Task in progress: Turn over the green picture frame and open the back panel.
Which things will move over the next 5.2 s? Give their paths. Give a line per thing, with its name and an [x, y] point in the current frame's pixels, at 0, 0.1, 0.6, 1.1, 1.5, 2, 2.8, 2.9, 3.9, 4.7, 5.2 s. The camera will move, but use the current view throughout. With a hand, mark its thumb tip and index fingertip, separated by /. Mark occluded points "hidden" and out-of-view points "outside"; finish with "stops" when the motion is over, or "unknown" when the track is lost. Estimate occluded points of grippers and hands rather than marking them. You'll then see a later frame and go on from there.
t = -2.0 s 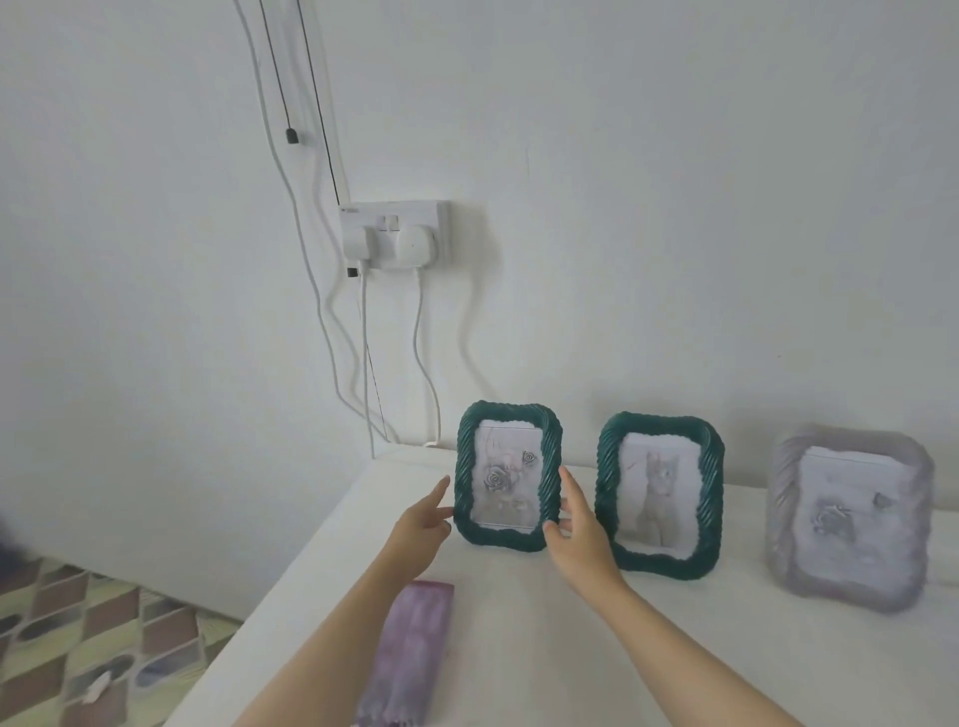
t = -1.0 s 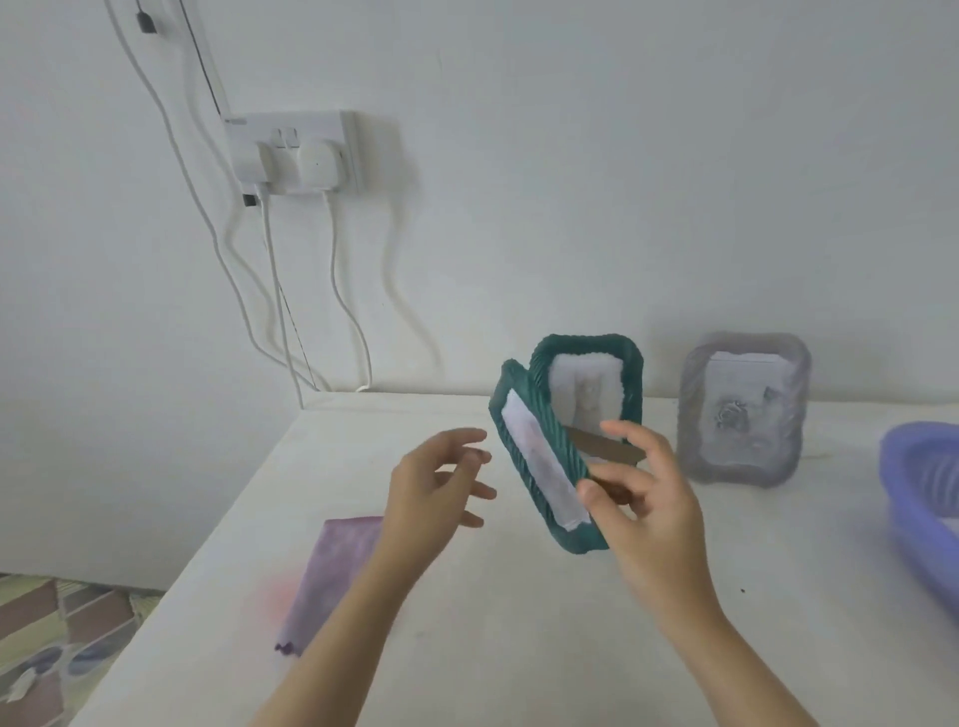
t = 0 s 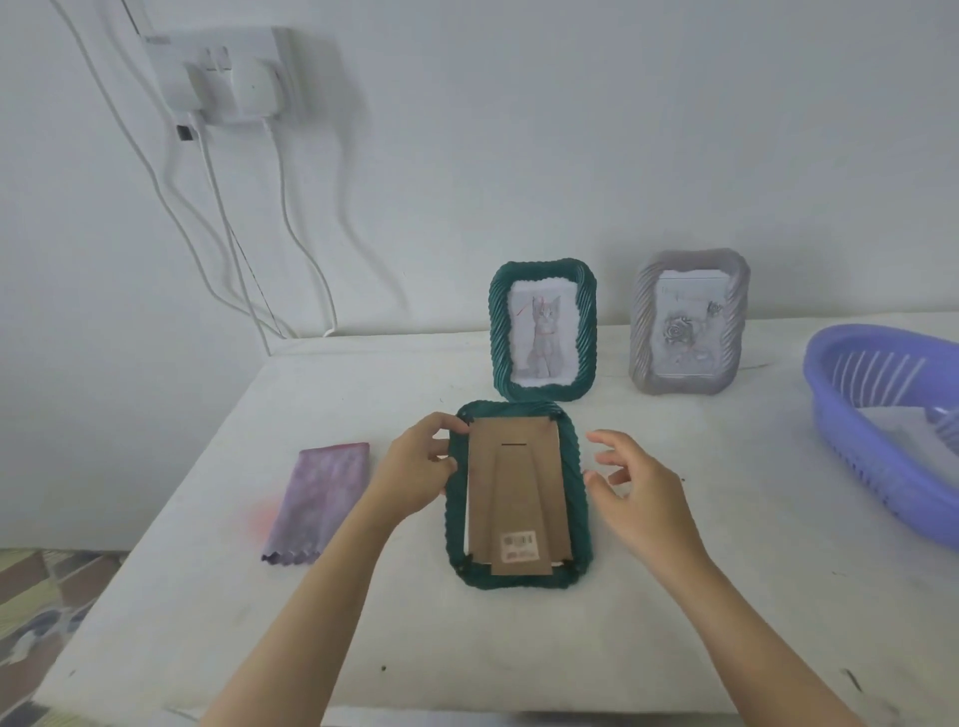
green picture frame: [517, 493] [518, 502] [538, 524] stops
brown cardboard back panel: [517, 493] [518, 502] [536, 523] [537, 523] [538, 522] [539, 521] [536, 519] stops
left hand: [441, 467]/[467, 439] [449, 468]/[473, 442] [472, 487]/[472, 458] [528, 542]/[488, 453] [527, 542]/[488, 447] [534, 536]/[494, 434] [493, 607]/[496, 572] [493, 606]/[496, 578] [496, 603]/[502, 578] [497, 569]/[492, 507] [494, 568]/[492, 508]
right hand: [585, 473]/[581, 438] [590, 489]/[586, 451] [599, 508]/[594, 465] [548, 522]/[572, 444] [548, 529]/[565, 443] [540, 521]/[562, 435] [591, 615]/[586, 577] [592, 613]/[587, 576] [592, 589]/[572, 562] [592, 517]/[579, 488] [580, 521]/[580, 493]

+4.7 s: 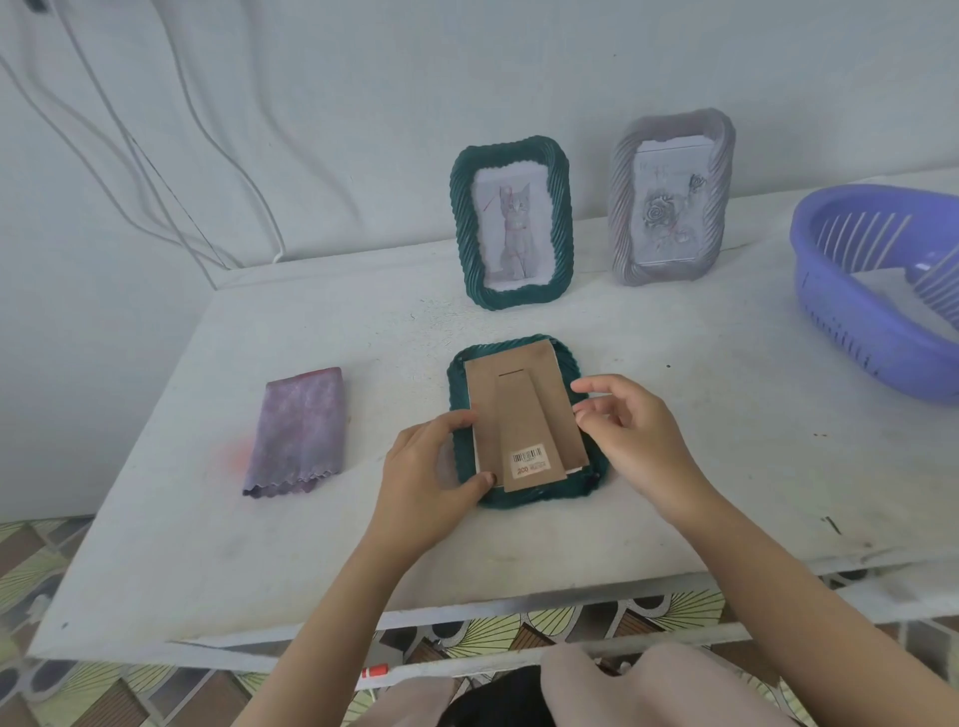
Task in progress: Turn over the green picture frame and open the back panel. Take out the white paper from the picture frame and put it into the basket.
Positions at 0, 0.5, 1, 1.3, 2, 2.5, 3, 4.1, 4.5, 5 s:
brown cardboard back panel: [523, 415] [524, 413] [527, 414] [537, 412] [650, 392] stops
white paper with flower sketch: hidden hidden hidden [477, 421] [477, 421] [521, 419] [534, 410] [767, 347] [801, 359] [812, 367]
purple plastic basket: [884, 289] [884, 289] [884, 289] [884, 289] [884, 289] [884, 289] [884, 289] outside [933, 306] [901, 317]
left hand: [488, 471]/[477, 413] [486, 471]/[478, 414] [490, 470]/[481, 415] [491, 469]/[479, 416] [493, 470]/[480, 416] [498, 474]/[484, 423] [497, 473]/[482, 420] [748, 359]/[755, 330] [814, 368]/[804, 341] [906, 312]/[882, 266]
right hand: [581, 409]/[565, 383] [569, 415]/[567, 387] [556, 412]/[572, 378] [572, 404]/[587, 371] [692, 393]/[681, 368] [554, 418]/[554, 388] [582, 404]/[569, 389] outside/[923, 279] [909, 334]/[877, 314] [945, 331]/[939, 304]

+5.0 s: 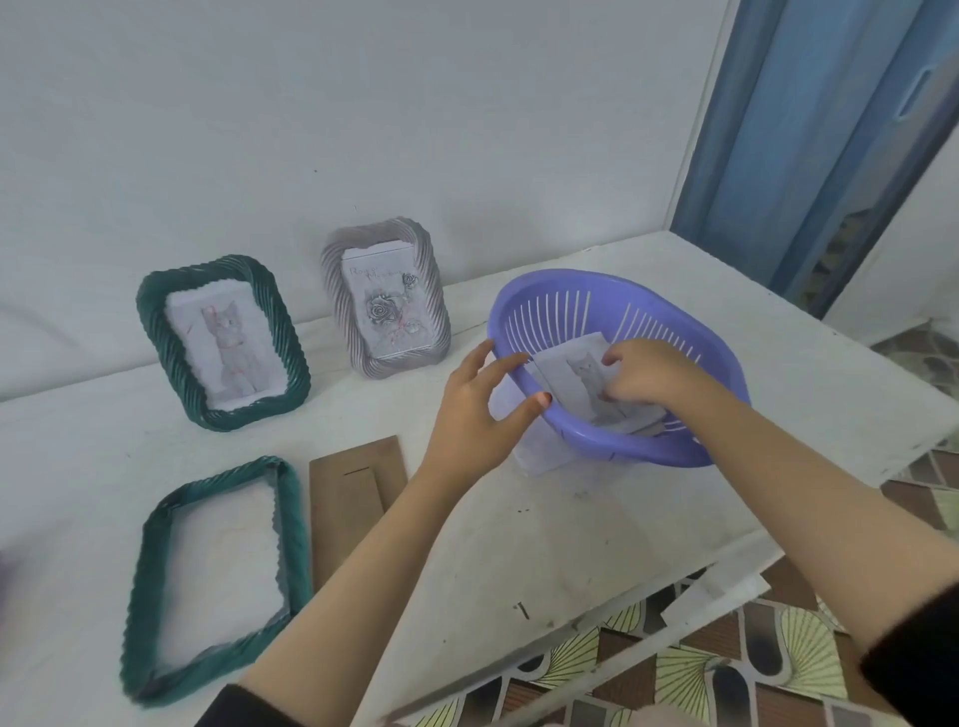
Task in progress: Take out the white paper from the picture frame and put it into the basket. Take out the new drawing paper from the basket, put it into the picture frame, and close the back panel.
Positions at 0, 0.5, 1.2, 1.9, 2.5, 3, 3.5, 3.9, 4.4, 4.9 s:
brown cardboard back panel: [357, 502] [357, 502] [357, 502] [357, 502] [357, 502] [357, 502] [357, 502] [357, 502] [346, 518] [376, 516]
white paper with cat drawing: [584, 378] [605, 352] [387, 404] [209, 569] [209, 576] [217, 565] [212, 559] [199, 561] stops
left hand: [545, 393]/[528, 352] [547, 394]/[527, 347] [347, 408]/[293, 385] [172, 580]/[171, 544] [163, 590]/[162, 518] [174, 576]/[171, 534] [161, 568]/[172, 525] [147, 617]/[163, 551] [158, 602]/[164, 526] [167, 610]/[168, 525]
right hand: [605, 393]/[607, 366] [644, 353]/[629, 313] [412, 426]/[420, 377] [258, 567]/[245, 542] [247, 534]/[246, 490] [239, 529]/[247, 489] [242, 526]/[248, 490] [238, 581]/[230, 531] [319, 510]/[359, 452] [358, 518]/[390, 428]

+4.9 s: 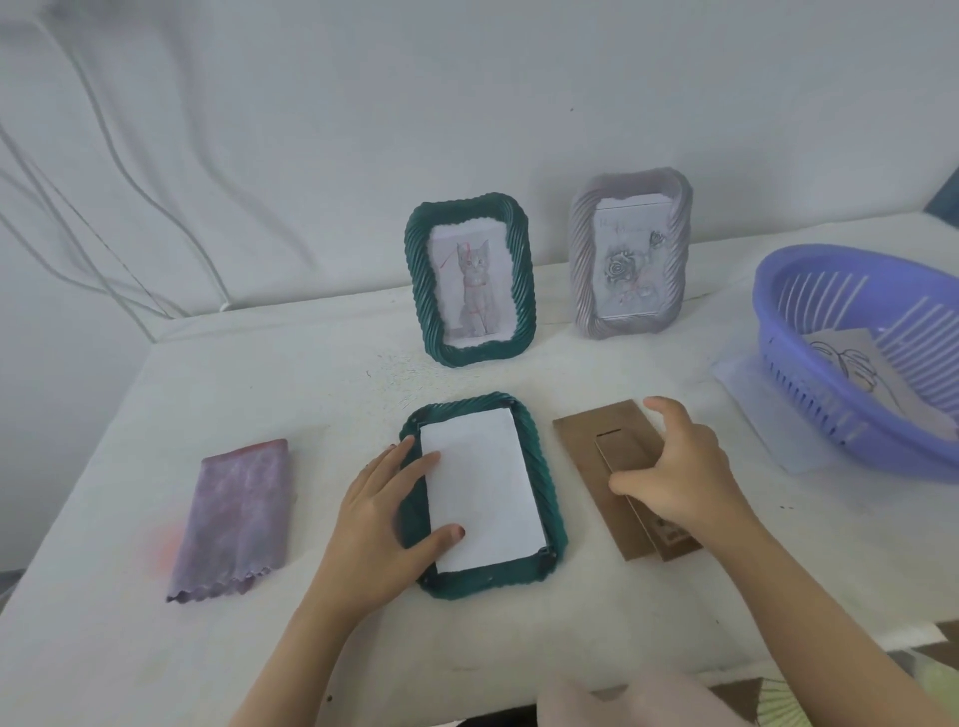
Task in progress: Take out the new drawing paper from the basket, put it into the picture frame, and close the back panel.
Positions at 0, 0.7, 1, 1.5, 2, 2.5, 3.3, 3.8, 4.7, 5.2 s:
brown cardboard back panel: [626, 480] [504, 466] [480, 474] [472, 485] [480, 489] stops
white paper with cat drawing: [482, 489] [439, 507] [439, 507] hidden hidden hidden hidden hidden hidden hidden
left hand: [459, 527]/[439, 448] [428, 540]/[410, 453] [433, 559]/[412, 456] [432, 565]/[418, 460] [438, 556]/[424, 461] [441, 542]/[426, 462] [446, 576]/[413, 449] [419, 482]/[413, 439] [428, 448]/[419, 397] [427, 451]/[431, 411]
right hand: [615, 479]/[643, 394] [478, 455]/[509, 400] [457, 464]/[493, 416] [466, 447]/[478, 418] [483, 461]/[496, 420] [516, 476]/[501, 430] [549, 468]/[525, 443] [506, 440]/[508, 402] [499, 437]/[499, 391] [498, 437]/[495, 400]

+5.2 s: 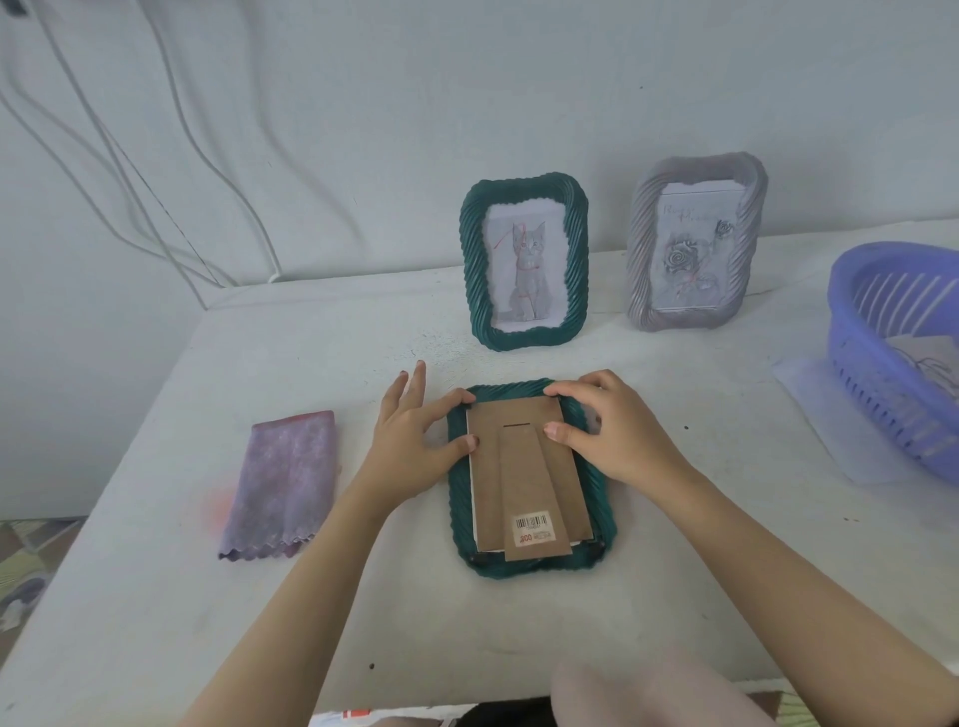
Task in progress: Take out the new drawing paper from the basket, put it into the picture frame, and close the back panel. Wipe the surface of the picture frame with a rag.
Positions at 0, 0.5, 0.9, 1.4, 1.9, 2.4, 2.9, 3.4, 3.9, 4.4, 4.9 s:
green picture frame: [530, 477] [530, 477] [531, 478] [531, 477] [529, 476] [530, 466] [494, 437] [519, 470] [516, 470] [522, 477] [516, 472]
brown cardboard back panel: [527, 475] [527, 476] [528, 477] [527, 475] [526, 474] [534, 457] hidden hidden hidden hidden hidden
white paper with cat drawing: hidden hidden hidden hidden hidden hidden [500, 433] [516, 462] [514, 462] [517, 479] [482, 468]
purple rag: [282, 486] [282, 486] [282, 486] [282, 486] [282, 486] [282, 486] [282, 486] [282, 486] [304, 493] [441, 465] [521, 466]
left hand: [473, 434]/[478, 394] [479, 457]/[484, 419] [492, 570]/[499, 495] [493, 554]/[491, 511] [489, 532]/[491, 506] [556, 468]/[519, 447] [446, 396]/[468, 378] [410, 448]/[408, 421] [280, 467]/[306, 444] [426, 435]/[420, 405] [498, 544]/[449, 425]
right hand: [545, 425]/[543, 386] [559, 465]/[546, 421] [580, 559]/[559, 486] [582, 544]/[563, 490] [581, 525]/[564, 489] [648, 422]/[613, 402] [618, 410]/[588, 398] [572, 486]/[555, 433] [570, 485]/[555, 434] [501, 461]/[502, 396] [516, 479]/[514, 412]

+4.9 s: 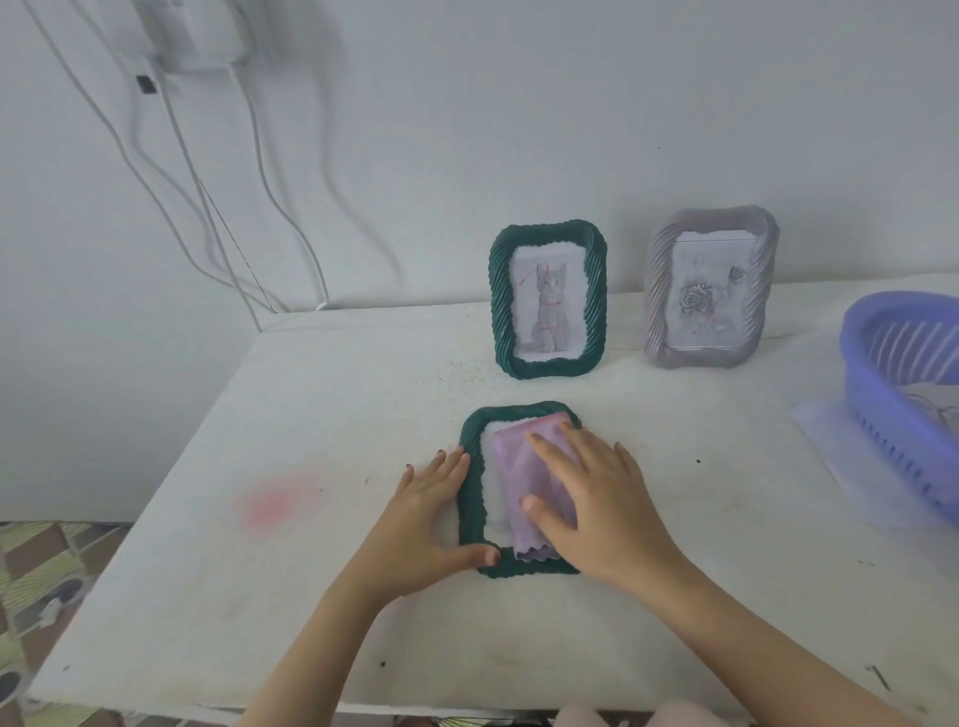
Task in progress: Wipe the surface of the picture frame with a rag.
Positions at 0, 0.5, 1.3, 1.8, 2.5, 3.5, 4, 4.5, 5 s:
green picture frame: [527, 489] [525, 488] [525, 489] [526, 490] [526, 490] [533, 493] [527, 488] [536, 489] [509, 474]
white paper with cat drawing: [496, 483] [488, 485] [524, 467] hidden hidden [530, 488] [525, 482] [533, 483] [507, 473]
purple rag: [532, 483] [508, 482] [527, 544] [505, 481] [511, 489] [426, 508] [303, 512] [322, 517] [322, 517]
left hand: [506, 554]/[469, 443] [505, 562]/[473, 443] [503, 563]/[471, 444] [504, 562]/[473, 447] [504, 568]/[472, 449] [413, 487]/[388, 433] [403, 486]/[401, 452] [485, 543]/[474, 454] [439, 489]/[442, 413]
right hand: [527, 494]/[530, 434] [491, 499]/[483, 440] [522, 547]/[493, 498] [491, 473]/[478, 428] [500, 483]/[484, 446] [547, 470]/[526, 445] [577, 485]/[561, 447] [587, 493]/[559, 439] [565, 471]/[552, 409]

